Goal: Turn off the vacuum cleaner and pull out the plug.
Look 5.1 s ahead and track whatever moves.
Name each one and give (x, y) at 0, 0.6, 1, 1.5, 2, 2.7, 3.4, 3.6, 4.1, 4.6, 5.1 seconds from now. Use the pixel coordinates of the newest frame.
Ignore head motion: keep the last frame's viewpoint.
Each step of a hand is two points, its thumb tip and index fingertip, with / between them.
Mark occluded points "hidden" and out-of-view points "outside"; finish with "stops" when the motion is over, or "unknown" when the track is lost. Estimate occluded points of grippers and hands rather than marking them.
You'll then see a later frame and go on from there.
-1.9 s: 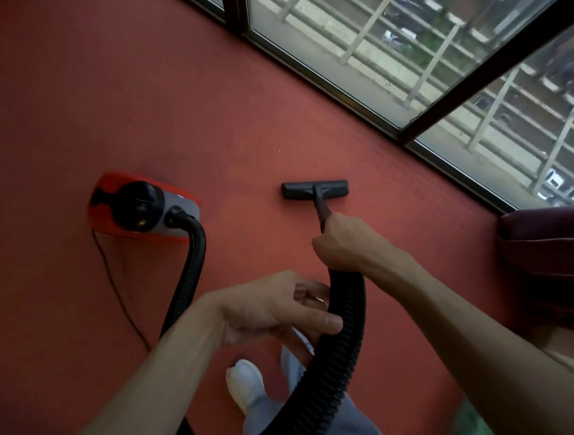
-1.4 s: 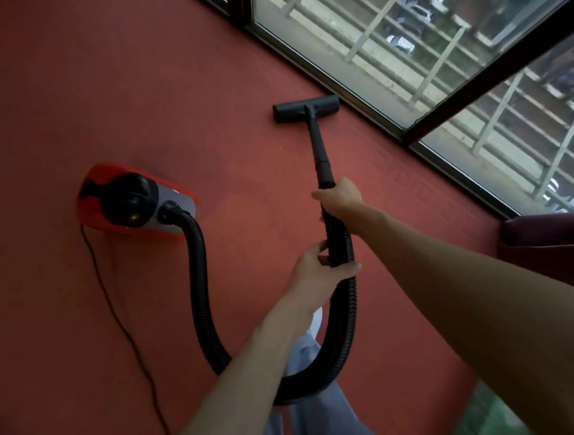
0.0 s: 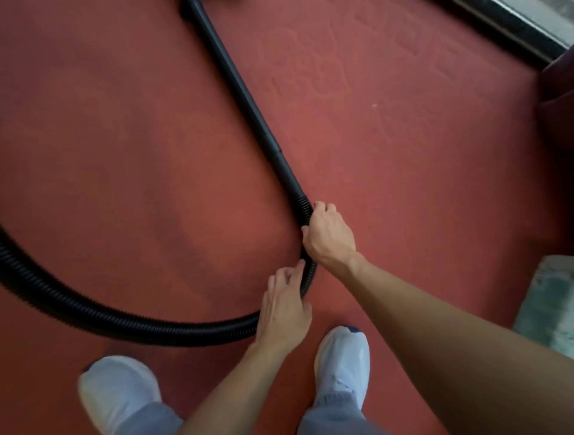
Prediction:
black vacuum hose with wand and floor nozzle: (308, 247) (313, 236) stops

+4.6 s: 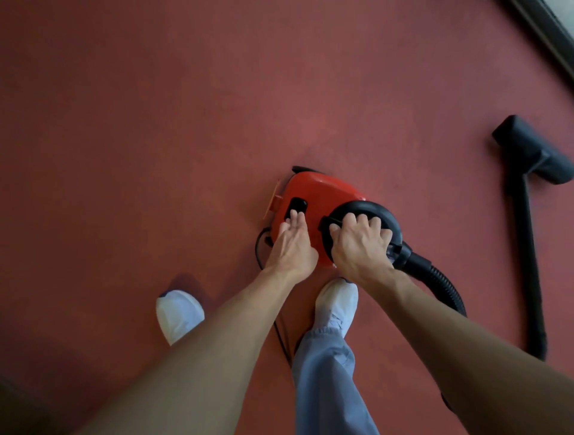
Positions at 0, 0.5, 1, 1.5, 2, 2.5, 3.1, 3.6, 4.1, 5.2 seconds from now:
left hand: (301, 248)/(298, 208) (300, 236)/(310, 219) outside/(481, 172) unknown
right hand: (336, 224)/(347, 235) (345, 235)/(351, 231) outside unknown

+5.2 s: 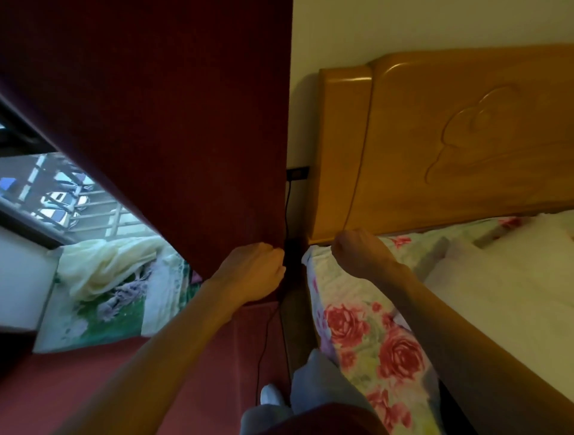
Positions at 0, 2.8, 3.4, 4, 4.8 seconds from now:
black power cord: (265, 341) (282, 215) (303, 335) outside outside
left hand: (285, 257)/(275, 262) (290, 266)/(288, 267) (286, 358)/(276, 370) outside unknown
right hand: (340, 240)/(347, 253) (287, 214)/(286, 216) (309, 272)/(312, 277) (211, 366)/(204, 380) outside

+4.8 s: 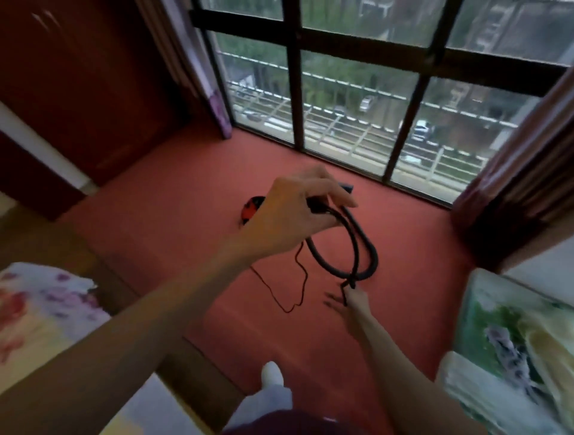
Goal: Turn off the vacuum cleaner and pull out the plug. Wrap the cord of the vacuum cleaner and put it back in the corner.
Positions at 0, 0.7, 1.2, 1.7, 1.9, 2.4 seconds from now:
black power cord: (352, 247) (223, 183) (248, 203) (276, 209) (272, 214) (230, 229)
left hand: (341, 219)/(349, 201) (178, 120)/(169, 109) unknown
right hand: (339, 283)/(337, 283) (248, 216)/(245, 231) (276, 179)/(281, 184) (280, 159)/(282, 160) (293, 174)/(295, 176) (282, 213)/(281, 213)

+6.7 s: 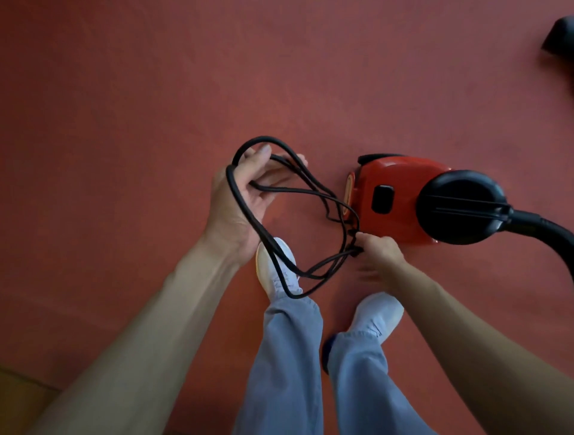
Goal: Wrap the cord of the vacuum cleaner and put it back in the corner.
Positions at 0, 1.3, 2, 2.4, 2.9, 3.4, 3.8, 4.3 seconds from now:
red canister vacuum cleaner: (423, 201) (423, 201) (423, 201) (424, 204) (416, 203) (398, 202) (321, 205) (319, 171)
black vacuum hose with wand and floor nozzle: (549, 231) (549, 231) (549, 231) (549, 231) (549, 231) (549, 231) outside (458, 255)
black power cord: (287, 220) (331, 236) (384, 222) (380, 202) (485, 208) (467, 201) (345, 169) (325, 170)
left hand: (275, 154)/(281, 159) (315, 148)/(311, 156) (422, 255)/(393, 225) (382, 217)/(401, 217) (468, 216)/(488, 204) (479, 215)/(476, 186) (372, 185)/(352, 177) (343, 154)/(341, 160)
right hand: (357, 235)/(354, 251) (305, 232)/(310, 229) (361, 210)/(357, 224) (452, 216)/(455, 196) (493, 232)/(504, 197) (571, 282)/outside (537, 242)/(555, 235) (415, 141)/(415, 143)

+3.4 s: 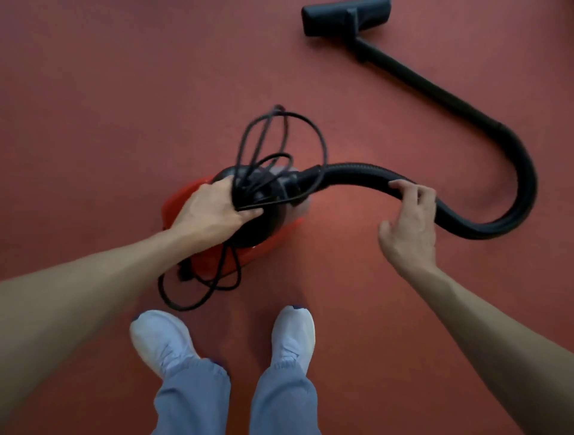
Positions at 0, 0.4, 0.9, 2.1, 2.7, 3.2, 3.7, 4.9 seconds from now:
red canister vacuum cleaner: (235, 220) (139, 263) (112, 232) (145, 255) (140, 259) (128, 248) (124, 245) (137, 250)
black vacuum hose with wand and floor nozzle: (489, 231) (464, 221) (262, 262) (263, 237) (129, 184) (112, 225) (156, 214) (106, 110)
black power cord: (249, 197) (68, 232) (29, 246) (84, 254) (61, 256) (35, 259) (35, 249) (53, 266)
left hand: (263, 207)/(254, 179) (120, 232)/(100, 233) (56, 218)/(40, 228) (69, 235)/(77, 245) (68, 222)/(66, 227) (9, 213)/(57, 224) outside/(51, 215) (35, 231)/(48, 250)
right hand: (390, 225)/(391, 185) (352, 201)/(367, 186) (151, 167)/(175, 165) (214, 255)/(231, 236) outside/(43, 139) (8, 176)/(2, 178) (186, 174)/(179, 165) (152, 181)/(157, 175)

